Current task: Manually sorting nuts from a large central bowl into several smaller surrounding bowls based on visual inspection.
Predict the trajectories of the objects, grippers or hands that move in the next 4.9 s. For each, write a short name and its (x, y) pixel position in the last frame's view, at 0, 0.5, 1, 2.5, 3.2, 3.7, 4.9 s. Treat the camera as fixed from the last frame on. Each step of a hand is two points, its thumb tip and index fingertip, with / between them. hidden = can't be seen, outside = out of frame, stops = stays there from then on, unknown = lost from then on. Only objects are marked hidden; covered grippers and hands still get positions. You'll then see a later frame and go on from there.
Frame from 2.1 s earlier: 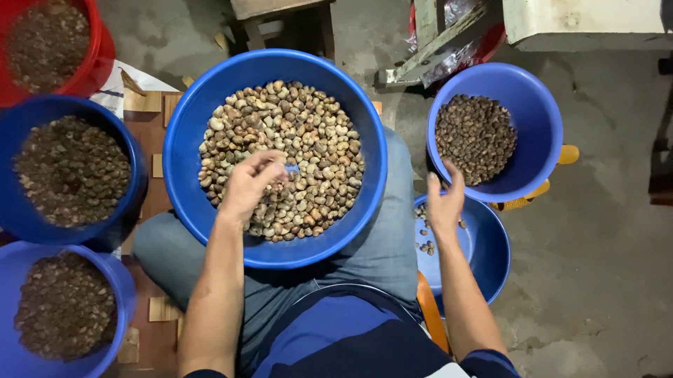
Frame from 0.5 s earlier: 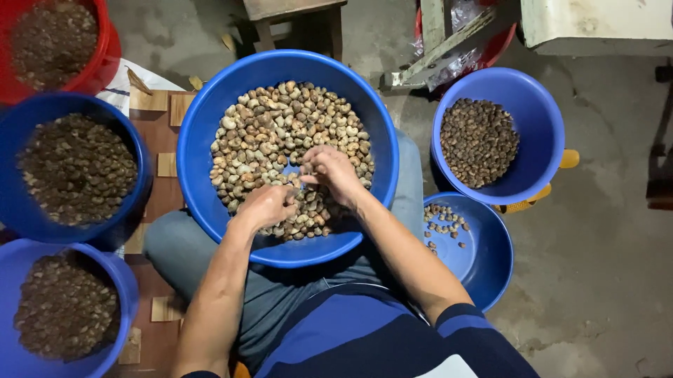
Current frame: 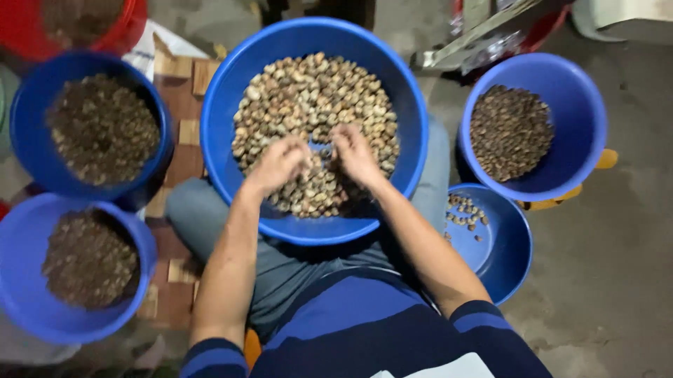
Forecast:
left hand: (301, 158)/(308, 160) (309, 176)/(305, 168) (304, 161)/(304, 159) (283, 141)/(292, 150) (296, 168)/(295, 169) (281, 176)/(288, 174) (278, 129)/(290, 137)
right hand: (336, 135)/(333, 134) (323, 162)/(329, 156) (318, 156)/(329, 154) (332, 179)/(337, 166) (309, 165)/(310, 163) (302, 168)/(302, 165) (321, 147)/(316, 153)

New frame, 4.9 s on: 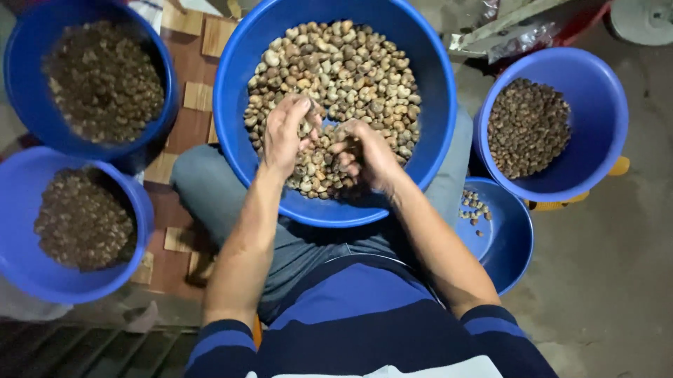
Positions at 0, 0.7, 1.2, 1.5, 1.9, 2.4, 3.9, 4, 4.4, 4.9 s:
handful of cashew nuts: (348, 158) (436, 166) (484, 229) hidden hidden hidden hidden hidden hidden hidden
left hand: (308, 98)/(318, 109) (358, 161)/(358, 149) (336, 156)/(335, 145) (334, 136)/(334, 130) (323, 132)/(321, 125) (313, 135)/(316, 127) (317, 142)/(318, 132) (319, 142)/(321, 136) (333, 164)/(332, 152) (318, 154)/(318, 145)
right hand: (348, 124)/(340, 130) (453, 134)/(440, 144) (501, 218)/(492, 223) (499, 201)/(508, 202) (384, 142)/(383, 127) (346, 138)/(347, 129) (341, 126)/(360, 136) (342, 120)/(348, 124) (361, 101)/(363, 113) (338, 162)/(344, 153)

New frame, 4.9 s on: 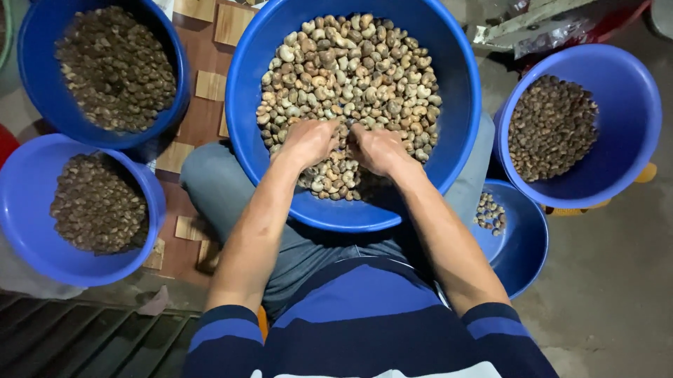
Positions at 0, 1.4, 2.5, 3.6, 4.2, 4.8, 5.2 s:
handful of cashew nuts: hidden hidden hidden hidden (344, 139) (406, 140) (520, 211)
left hand: (333, 145)/(334, 135) (326, 143)/(328, 142) (325, 128)/(328, 120) (342, 126)/(335, 121) (354, 135)/(355, 127) (328, 111)/(330, 112) (341, 120)/(340, 123)
right hand: (353, 153)/(360, 144) (352, 111)/(347, 110) (341, 138)/(347, 131) (349, 144)/(352, 141) (358, 122)/(350, 115) (425, 101)/(404, 116) (549, 194)/(527, 196)

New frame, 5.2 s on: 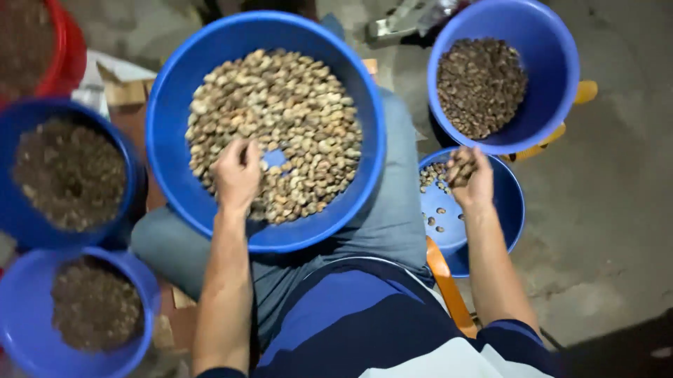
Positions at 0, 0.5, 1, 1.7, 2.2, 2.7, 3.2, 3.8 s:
small blue plastic basin: (465, 211) (465, 211) (465, 211) (464, 205) (472, 212) (437, 193) stops
left hand: (252, 145)/(254, 148) (232, 193)/(233, 195) (247, 201)/(245, 208) (256, 201)/(253, 206) (267, 207)/(259, 212) (253, 196)/(256, 195) (238, 165)/(247, 162) (265, 176)/(261, 170)
right hand: (478, 146)/(461, 154) (448, 183)/(451, 184) (461, 125)/(440, 128) (388, 211)/(407, 197) (419, 186)/(420, 178) (424, 149)/(443, 135) (301, 177)/(285, 168) (274, 154)/(270, 145)

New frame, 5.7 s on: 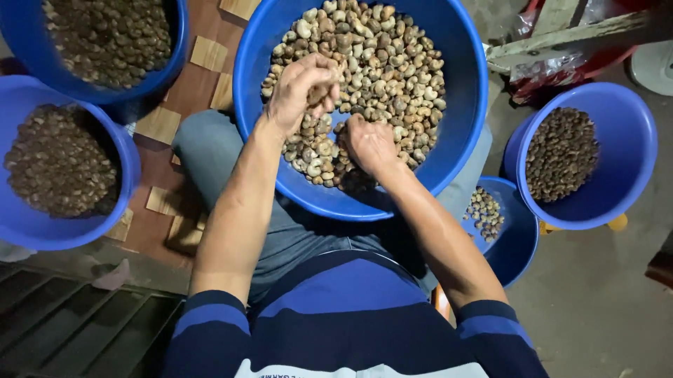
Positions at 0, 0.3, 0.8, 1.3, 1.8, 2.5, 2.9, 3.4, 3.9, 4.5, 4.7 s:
handful of cashew nuts: (319, 92) (318, 93) (318, 94) (318, 95) (322, 116) (313, 108) (328, 114) (346, 121) (363, 133) (517, 176) (501, 219)
left hand: (331, 73)/(338, 75) (334, 93)/(321, 108) (316, 118)/(315, 112) (326, 81)/(335, 87) (337, 89)/(329, 103) (326, 81)/(327, 79) (320, 145)/(323, 138) (352, 118)/(349, 109) (372, 116)/(376, 109) (351, 129)/(354, 123) (357, 155)/(367, 148)
right hand: (353, 123)/(360, 136) (344, 130)/(354, 127) (403, 75)/(395, 99) (343, 128)/(348, 122) (343, 121)/(349, 120) (334, 140)/(338, 123) (403, 70)/(381, 77) (367, 93)/(345, 114) (369, 91)/(341, 99) (545, 160)/(518, 157) (531, 208)/(514, 205)

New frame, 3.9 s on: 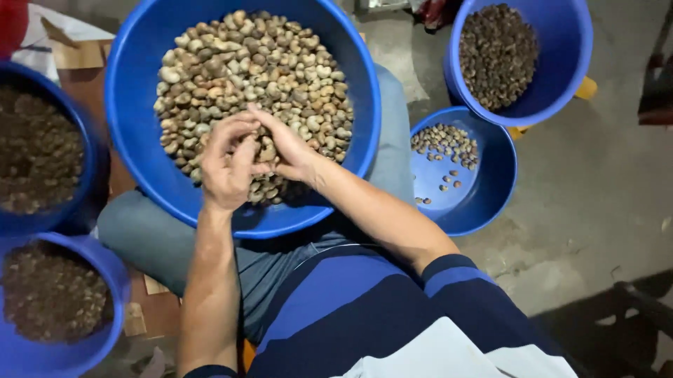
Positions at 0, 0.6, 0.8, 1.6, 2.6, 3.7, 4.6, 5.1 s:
handful of cashew nuts: (263, 149) (428, 116) (453, 156) hidden hidden hidden hidden hidden
left hand: (245, 138)/(249, 127) (255, 149)/(255, 142) (283, 166)/(289, 155) (283, 169)/(288, 164) (275, 153)/(278, 138) (277, 177)/(278, 164) (278, 163)/(281, 144) (255, 137)/(256, 129)
right hand: (252, 106)/(238, 124) (444, 90)/(421, 98) (474, 132)/(458, 137) (342, 136)/(336, 120) (291, 151)/(298, 141) (285, 150)/(291, 145) (290, 105)/(299, 130) (283, 151)/(288, 137)

